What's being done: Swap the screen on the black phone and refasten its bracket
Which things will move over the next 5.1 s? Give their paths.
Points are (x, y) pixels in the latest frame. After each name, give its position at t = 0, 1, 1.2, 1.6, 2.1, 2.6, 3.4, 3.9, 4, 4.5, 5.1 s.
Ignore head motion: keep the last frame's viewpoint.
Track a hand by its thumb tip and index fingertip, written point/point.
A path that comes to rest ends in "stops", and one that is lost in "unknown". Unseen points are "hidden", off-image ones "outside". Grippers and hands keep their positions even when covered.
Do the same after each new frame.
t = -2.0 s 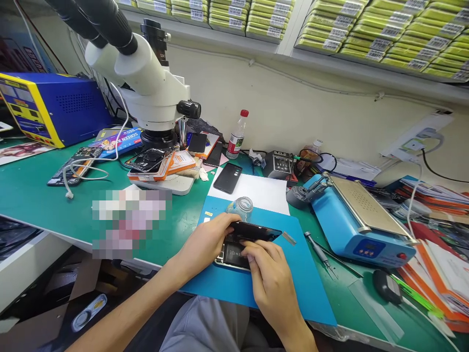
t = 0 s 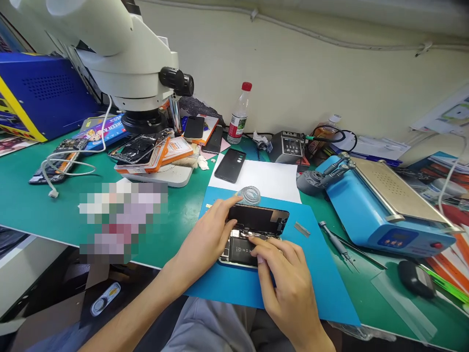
left hand: (233, 220)/(243, 198) (229, 237)/(233, 239) (234, 246)/(241, 242) (231, 244)/(242, 238) (230, 246)/(247, 233) stops
right hand: (263, 255)/(252, 254) (268, 255)/(257, 255) (262, 255)/(249, 253) (260, 251)/(243, 246) (267, 254)/(254, 249) (262, 254)/(249, 249) stops

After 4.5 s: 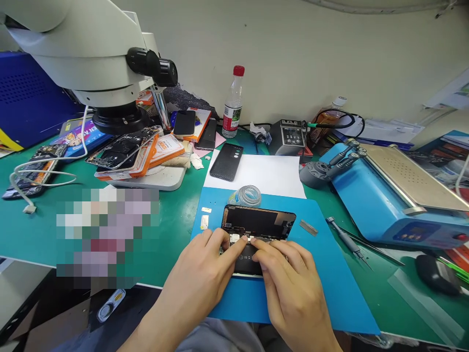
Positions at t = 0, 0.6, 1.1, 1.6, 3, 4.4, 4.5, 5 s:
right hand: (270, 262)/(253, 257) (268, 261)/(252, 255) (267, 260)/(249, 254) (267, 260)/(245, 253) (273, 263)/(258, 259) (271, 263)/(249, 260) (271, 263)/(252, 261) (275, 262)/(263, 259)

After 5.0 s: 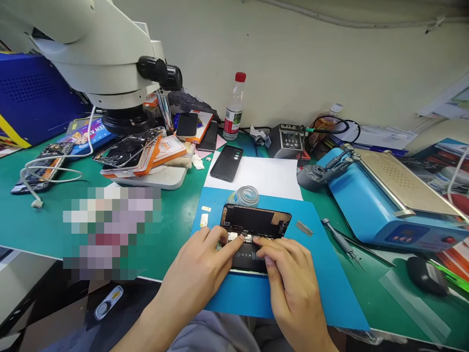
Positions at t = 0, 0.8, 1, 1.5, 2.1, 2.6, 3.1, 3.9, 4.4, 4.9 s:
right hand: (270, 258)/(259, 255) (264, 258)/(246, 255) (264, 259)/(246, 255) (272, 259)/(260, 255) (265, 260)/(250, 254) (264, 258)/(245, 252) (263, 255)/(244, 252) (262, 262)/(244, 253) (258, 257)/(239, 255) (305, 260)/(292, 253)

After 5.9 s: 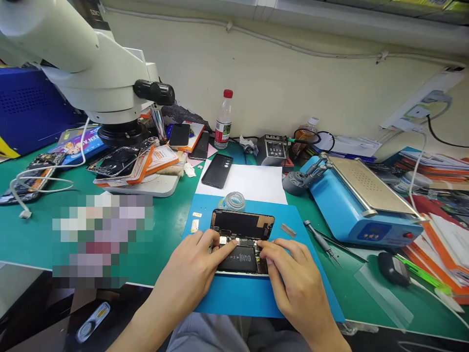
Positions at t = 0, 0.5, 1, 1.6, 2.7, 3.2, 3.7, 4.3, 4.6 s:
larger silver metal bracket: (195, 225) (195, 225) (195, 225) (195, 225) (198, 223) (235, 239) (263, 250) stops
left hand: (213, 252)/(236, 240) (213, 253)/(236, 241) (205, 249)/(216, 246) (235, 265)/(244, 247) (198, 228)/(200, 221) (232, 238)/(231, 234) (260, 245)/(265, 248) stops
right hand: (273, 258)/(261, 254) (269, 257)/(254, 252) (277, 259)/(263, 255) (304, 255)/(291, 249) (314, 249)/(298, 247) (311, 249)/(296, 247) (311, 250)/(295, 248) (311, 250)/(295, 249) (307, 250)/(293, 251)

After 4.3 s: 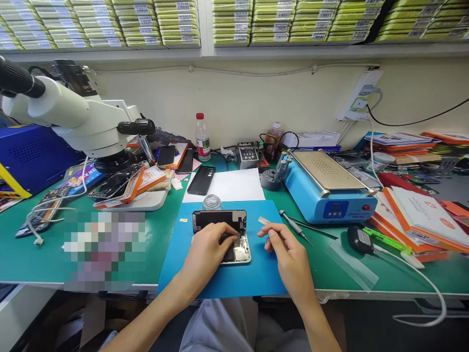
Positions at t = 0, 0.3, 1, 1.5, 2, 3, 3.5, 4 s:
gray precision screwdriver: (295, 226) (295, 226) (295, 226) (295, 226) (295, 226) (293, 223) (298, 170) (189, 185)
left hand: (234, 235)/(238, 236) (235, 235)/(239, 237) (233, 236)/(237, 237) (234, 255)/(237, 244) (234, 254)/(238, 246) (231, 257)/(238, 241) (234, 253)/(236, 237) (235, 250)/(235, 235)
right hand: (271, 229)/(262, 231) (269, 229)/(260, 233) (249, 245)/(241, 249) (251, 244)/(243, 249) (248, 242)/(239, 245) (298, 219)/(297, 217) (281, 173)/(287, 173) (179, 185)/(177, 183)

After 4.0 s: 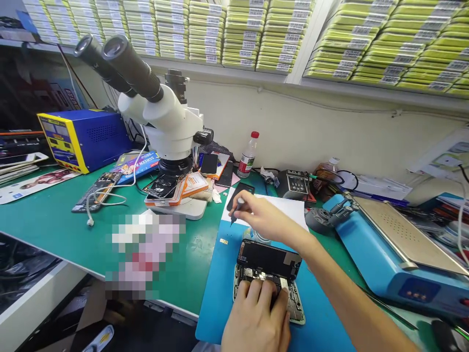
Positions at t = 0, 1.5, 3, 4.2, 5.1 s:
gray precision screwdriver: (237, 208) (305, 289) (304, 288) (308, 272) (295, 269)
left hand: (286, 307)/(288, 288) (286, 312)/(289, 298) (286, 307)/(290, 300) (284, 304)/(288, 294) (283, 303)/(287, 294)
right hand: (236, 211)/(236, 208) (322, 284)/(322, 265) (319, 284)/(318, 265) (306, 275)/(320, 256) (301, 271)/(306, 251)

